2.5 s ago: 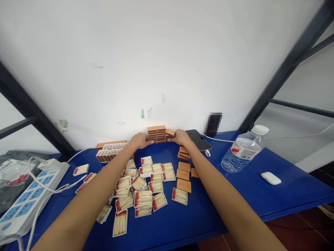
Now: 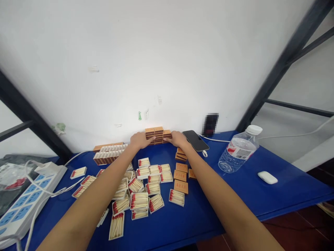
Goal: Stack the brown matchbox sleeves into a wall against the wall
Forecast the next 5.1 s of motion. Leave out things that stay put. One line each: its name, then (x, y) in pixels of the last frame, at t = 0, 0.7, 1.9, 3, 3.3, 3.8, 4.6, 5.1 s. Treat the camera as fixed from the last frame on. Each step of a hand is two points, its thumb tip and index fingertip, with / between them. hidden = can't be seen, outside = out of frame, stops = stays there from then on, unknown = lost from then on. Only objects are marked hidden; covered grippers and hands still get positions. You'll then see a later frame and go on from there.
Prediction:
small stack of brown matchbox sleeves: (181, 151) (181, 151) (181, 151) (165, 129) stops
bunch of brown matchbox sleeves: (181, 176) (181, 176) (181, 176) (181, 176) (181, 176) (181, 176) (180, 165) (177, 175)
left hand: (156, 137)/(146, 138) (155, 140)/(144, 140) (145, 147)/(138, 144) (153, 134)/(141, 138) (153, 134)/(142, 136) (149, 137)/(138, 142) (141, 136)/(133, 140) (129, 132)/(124, 136)
right hand: (162, 139)/(171, 138) (168, 143)/(172, 141) (183, 161)/(185, 151) (164, 133)/(171, 127) (162, 133)/(169, 127) (181, 160)/(180, 152) (183, 170)/(184, 166) (179, 184)/(186, 176)

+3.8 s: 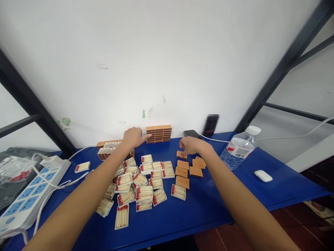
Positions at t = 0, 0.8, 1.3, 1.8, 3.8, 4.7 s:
bunch of brown matchbox sleeves: (182, 172) (181, 163) (179, 171) (183, 179) (184, 156) (176, 139)
left hand: (152, 134)/(140, 139) (145, 133)/(137, 137) (134, 129)/(128, 132) (127, 126)/(122, 129) (129, 130)/(124, 133) (138, 139)/(132, 142)
right hand: (182, 157)/(181, 150) (184, 167)/(185, 163) (181, 179)/(188, 172) (186, 187)/(188, 183) (187, 163)/(185, 160) (176, 145)/(181, 135)

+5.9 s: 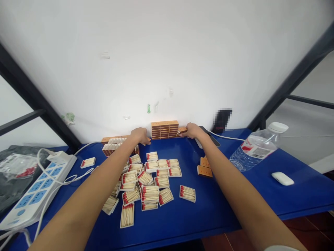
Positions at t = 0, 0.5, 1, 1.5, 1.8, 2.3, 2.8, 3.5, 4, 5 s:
bunch of brown matchbox sleeves: (205, 167) (205, 167) (205, 167) (205, 167) (205, 167) (209, 157) (210, 161) (203, 169) (200, 149) (185, 125)
left hand: (150, 145)/(145, 140) (147, 143)/(147, 135) (150, 142)/(143, 135) (149, 138)/(139, 133) (148, 136)/(139, 134) (140, 131)/(132, 129) (134, 129)/(129, 127) (135, 131)/(128, 130) (136, 133)/(130, 133) (142, 139)/(137, 139)
right hand: (180, 136)/(185, 133) (178, 135)/(184, 131) (176, 134)/(184, 133) (189, 140)/(192, 134) (211, 165)/(205, 157) (210, 160)/(211, 158) (210, 164)/(212, 161) (203, 173)/(209, 173) (197, 156)/(198, 152) (183, 130)/(186, 122)

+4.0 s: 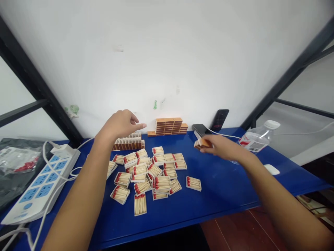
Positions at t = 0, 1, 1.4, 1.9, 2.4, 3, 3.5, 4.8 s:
bunch of brown matchbox sleeves: (204, 144) (188, 121) (186, 121) stops
left hand: (147, 126)/(139, 127) (151, 133)/(144, 133) (149, 134)/(143, 133) (157, 129)/(149, 130) (164, 125)/(153, 126) (164, 127)/(153, 126) (159, 134)/(153, 127) (152, 136)/(148, 133)
right hand: (200, 150)/(201, 146) (186, 126)/(189, 120) (185, 126)/(188, 119) (183, 125)/(187, 122) (181, 123)/(187, 125) (184, 130)/(186, 128) (184, 134)/(185, 130) (194, 135)/(204, 125)

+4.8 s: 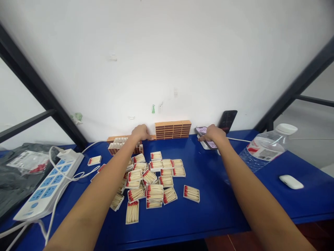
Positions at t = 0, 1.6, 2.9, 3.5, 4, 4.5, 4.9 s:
black smartphone with charging cable: (207, 138) (236, 148) (237, 146) stops
handful of brown matchbox sleeves: hidden hidden (136, 144) (135, 145) (135, 147) (143, 141) (165, 144)
left hand: (153, 140)/(148, 137) (151, 140)/(149, 135) (121, 155)/(126, 134) (123, 156)/(128, 133) (128, 157)/(133, 138) (132, 155)/(136, 135) (141, 154)/(143, 141)
right hand: (198, 139)/(210, 128) (219, 138)/(236, 133) (135, 155)/(135, 138) (134, 158)/(133, 139) (135, 155)/(134, 143) (139, 150)/(143, 135) (161, 150)/(164, 137)

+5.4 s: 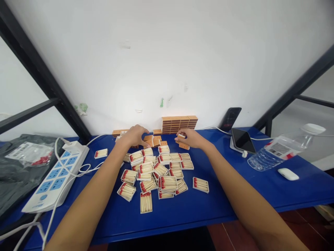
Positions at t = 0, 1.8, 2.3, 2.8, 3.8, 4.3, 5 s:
handful of brown matchbox sleeves: (181, 139) (188, 144) (188, 143) (188, 145) (188, 139) (188, 144) (187, 144)
brown matchbox sleeve: hidden (147, 146) (147, 143) (147, 145) (146, 138) (146, 145) (148, 142)
left hand: (149, 147)/(149, 134) (149, 140)/(149, 140) (150, 141)/(147, 144) (149, 148)/(148, 146) (150, 140)/(148, 137) (150, 146)/(151, 143) (154, 139)/(154, 136)
right hand: (176, 139)/(178, 137) (187, 138)/(183, 141) (186, 145)/(187, 146) (185, 149)/(189, 150) (185, 138)/(188, 142) (185, 142)/(187, 143) (185, 142)/(186, 143)

